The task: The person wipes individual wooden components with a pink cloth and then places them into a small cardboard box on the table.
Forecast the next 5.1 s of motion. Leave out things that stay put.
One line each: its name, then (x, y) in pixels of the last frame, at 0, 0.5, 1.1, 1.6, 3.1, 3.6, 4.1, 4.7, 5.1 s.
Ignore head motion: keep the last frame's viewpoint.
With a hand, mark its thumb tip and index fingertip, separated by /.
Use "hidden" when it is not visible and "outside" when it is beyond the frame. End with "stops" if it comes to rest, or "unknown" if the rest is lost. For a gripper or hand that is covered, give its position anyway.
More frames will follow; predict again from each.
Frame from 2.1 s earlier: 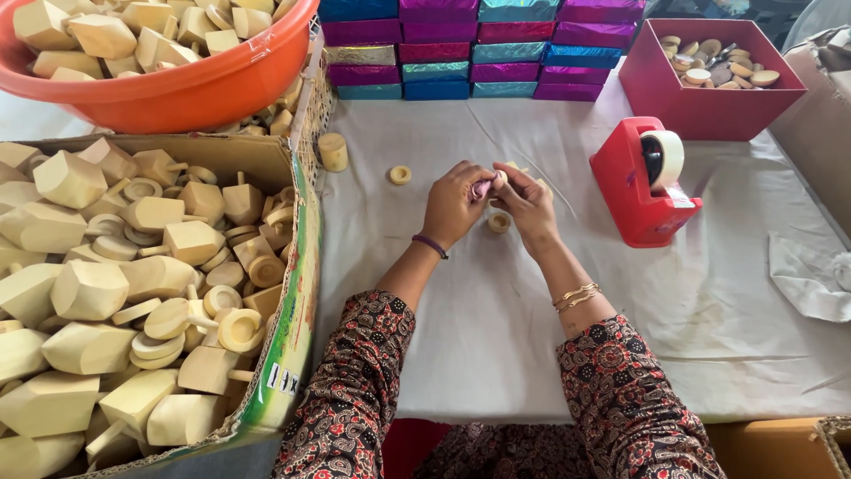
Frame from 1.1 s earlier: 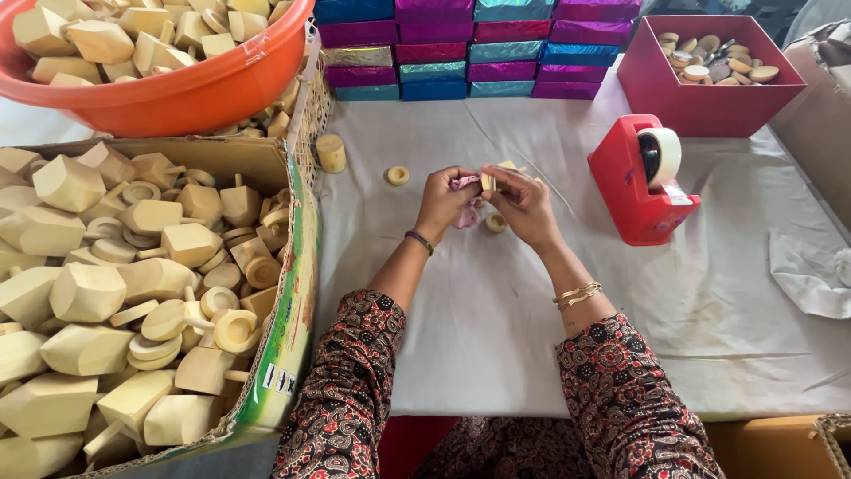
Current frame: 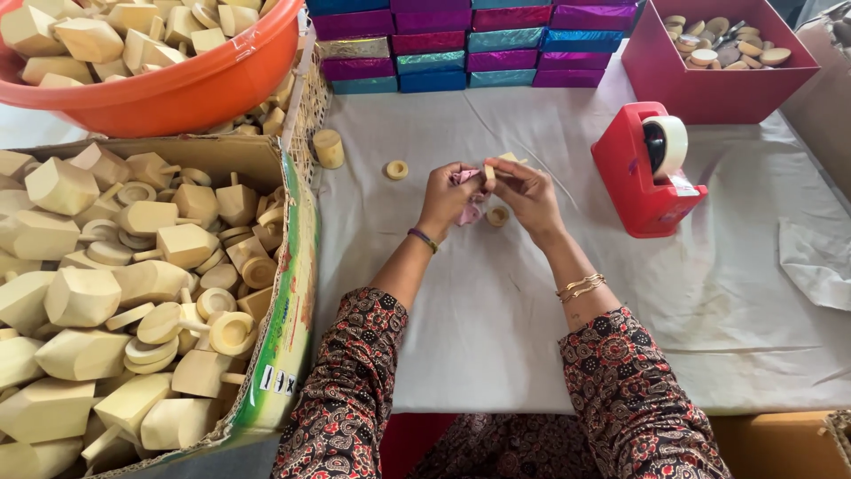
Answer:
pink cloth: (468, 189) (469, 176) (471, 176) (482, 182) (456, 164) (496, 186) (481, 168) (470, 173) (487, 170)
small wooden ring: (489, 176) (495, 173) (493, 171) (496, 183) (468, 187) (499, 154) (501, 159) hidden hidden
left hand: (482, 172)/(483, 175) (479, 163)/(479, 160) (484, 177)/(483, 178) (489, 183)/(489, 171) (460, 155)/(462, 173) (501, 164)/(496, 147) (466, 148)/(478, 152) (453, 141)/(474, 149) (492, 169)/(490, 153)
right hand: (490, 180)/(486, 162) (506, 160)/(488, 160) (489, 181)/(490, 157) (502, 167)/(489, 167) (468, 184)/(455, 184) (503, 165)/(501, 146) (512, 156)/(500, 156) (472, 188)/(461, 189) (500, 178)/(499, 164)

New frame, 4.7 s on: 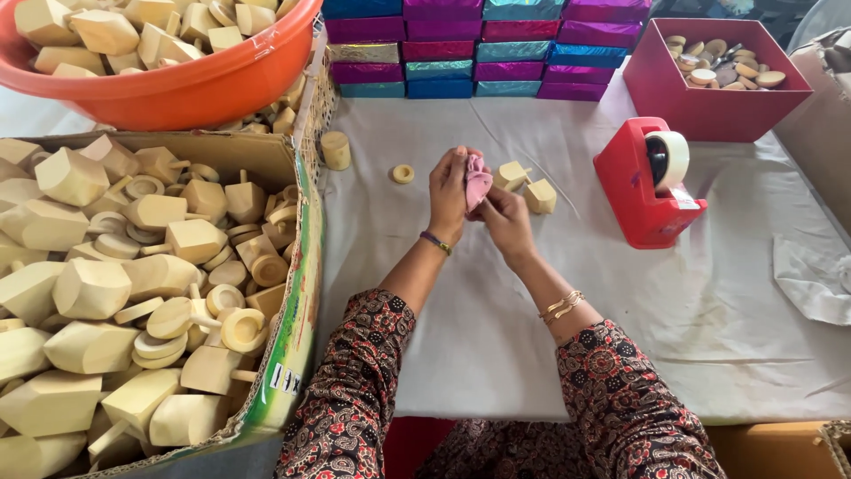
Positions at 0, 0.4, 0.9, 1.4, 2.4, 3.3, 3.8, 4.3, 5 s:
pink cloth: (476, 181) (493, 179) (501, 178) (486, 179) (506, 168) (477, 186) (480, 183) (493, 197) (505, 196)
left hand: (460, 149)/(480, 157) (498, 178)/(497, 162) (505, 179)/(498, 149) (488, 183)/(491, 170) (498, 187)/(503, 151) (489, 184)/(489, 175) (491, 187)/(489, 183) (497, 192)/(491, 189) (500, 202)/(511, 176)
right hand: (477, 196)/(466, 196) (505, 187)/(504, 173) (508, 179)/(503, 169) (503, 182)/(498, 169) (513, 170)/(505, 160) (495, 185)/(493, 164) (496, 187)/(495, 168) (509, 175)/(496, 189) (521, 170)/(507, 183)

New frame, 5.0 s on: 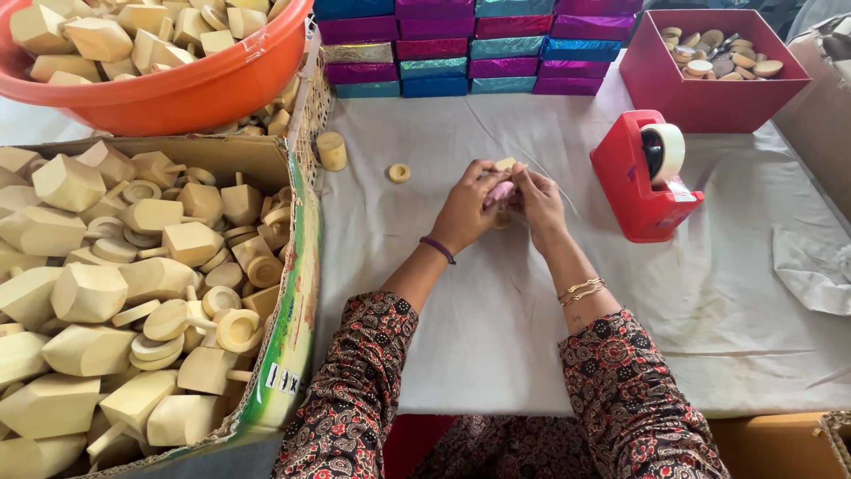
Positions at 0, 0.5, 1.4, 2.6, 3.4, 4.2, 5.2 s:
pink cloth: (501, 192) (487, 179) (464, 169) (490, 185) (483, 177) (466, 176) (466, 169)
small wooden ring: (505, 177) (507, 176) (489, 183) hidden hidden (469, 192) hidden
left hand: (496, 198)/(508, 172) (504, 187)/(501, 174) (463, 169)/(469, 159) (501, 174)/(499, 166) (497, 170)/(492, 163) (455, 162)/(471, 181) (462, 162)/(470, 172)
right hand: (518, 165)/(504, 178) (515, 167)/(501, 172) (490, 179)/(476, 171) (498, 192)/(493, 184) (485, 195)/(483, 189) (474, 203)/(467, 186) (475, 206)/(466, 189)

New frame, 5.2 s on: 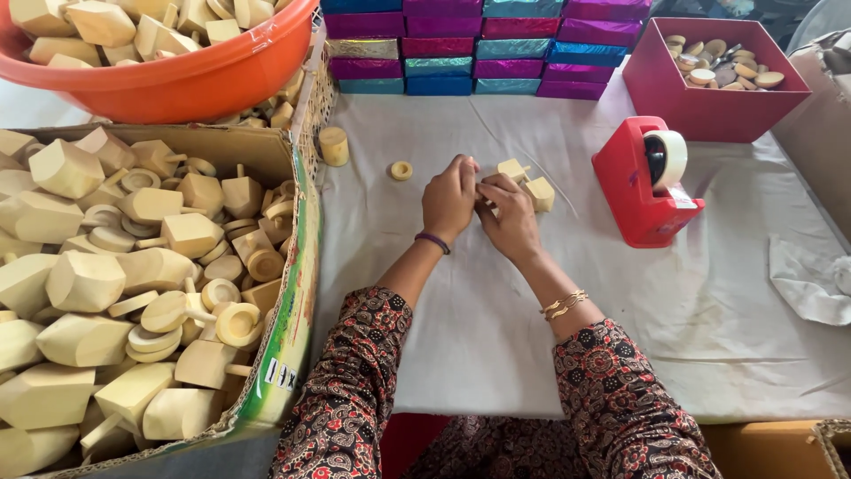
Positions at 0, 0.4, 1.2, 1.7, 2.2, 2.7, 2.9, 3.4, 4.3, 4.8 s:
pink cloth: (472, 168) (478, 171) (491, 180) (487, 176) (483, 173) hidden hidden hidden (486, 181) (492, 178)
left hand: (469, 161)/(476, 171) (493, 168)/(501, 154) (496, 167)/(495, 164) (477, 159)/(489, 192) (491, 169)/(486, 161) (501, 176)/(506, 175) (485, 166)/(500, 180) (427, 181)/(420, 156) (499, 176)/(490, 170) (498, 178)/(500, 161)
right hand: (480, 206)/(472, 188) (492, 189)/(490, 173) (509, 173)/(495, 177) (485, 195)/(483, 198) (495, 189)/(493, 189) (503, 182)/(495, 183) (495, 193)/(489, 184) (450, 239)/(455, 233) (504, 175)/(491, 164) (513, 171)/(496, 163)

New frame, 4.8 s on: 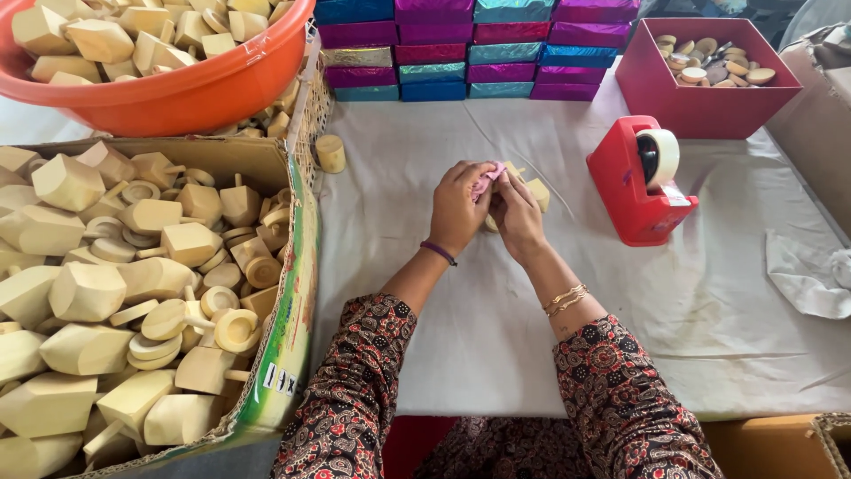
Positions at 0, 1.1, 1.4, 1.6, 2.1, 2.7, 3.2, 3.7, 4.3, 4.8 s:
pink cloth: (485, 181) (479, 190) (474, 183) (487, 197) (469, 185) (464, 184) (476, 188) stops
left hand: (491, 181)/(493, 164) (487, 186)/(490, 175) (495, 182)/(494, 178) (495, 195)/(497, 183) (485, 182)/(485, 176) (484, 180)/(483, 180) (494, 186)/(492, 185) (497, 187)/(495, 184) (494, 188)/(490, 187) (489, 194)/(488, 172)
right hand: (506, 174)/(490, 166) (498, 176)/(489, 161) (495, 178)/(493, 157) (504, 173)/(488, 166) (489, 181)/(485, 167) (487, 191)/(487, 168) (505, 180)/(492, 168) (507, 176)/(489, 179) (502, 178)/(486, 193) (502, 179)/(496, 167)

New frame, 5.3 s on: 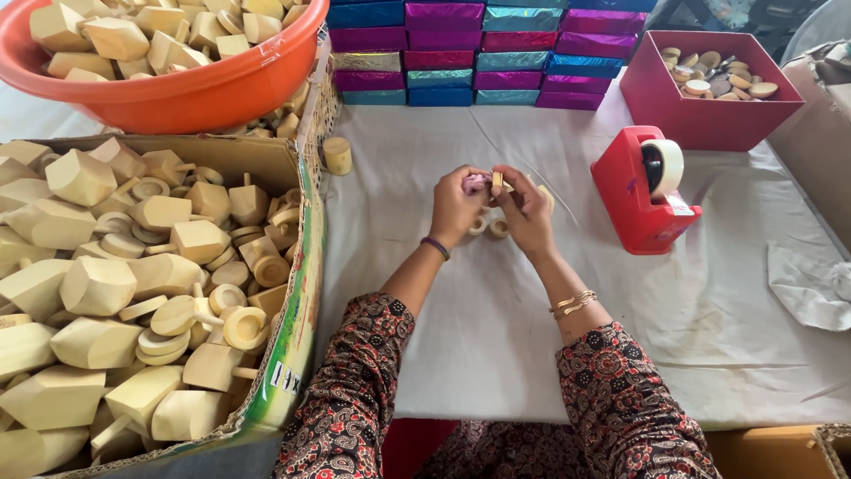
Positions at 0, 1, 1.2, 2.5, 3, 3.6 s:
pink cloth: (475, 184) (502, 197) (506, 194) (503, 199) (468, 177) (440, 171)
small wooden ring: (497, 182) hidden hidden hidden (485, 198) (467, 208)
left hand: (488, 184)/(489, 180) (507, 201)/(514, 182) (502, 198)/(511, 181) (516, 192)/(516, 184) (483, 169)/(485, 169) (451, 164)/(450, 159)
right hand: (495, 186)/(495, 169) (523, 173)/(506, 184) (521, 172)/(499, 176) (499, 200)/(496, 194) (484, 200)/(476, 188) (477, 209)/(469, 191)

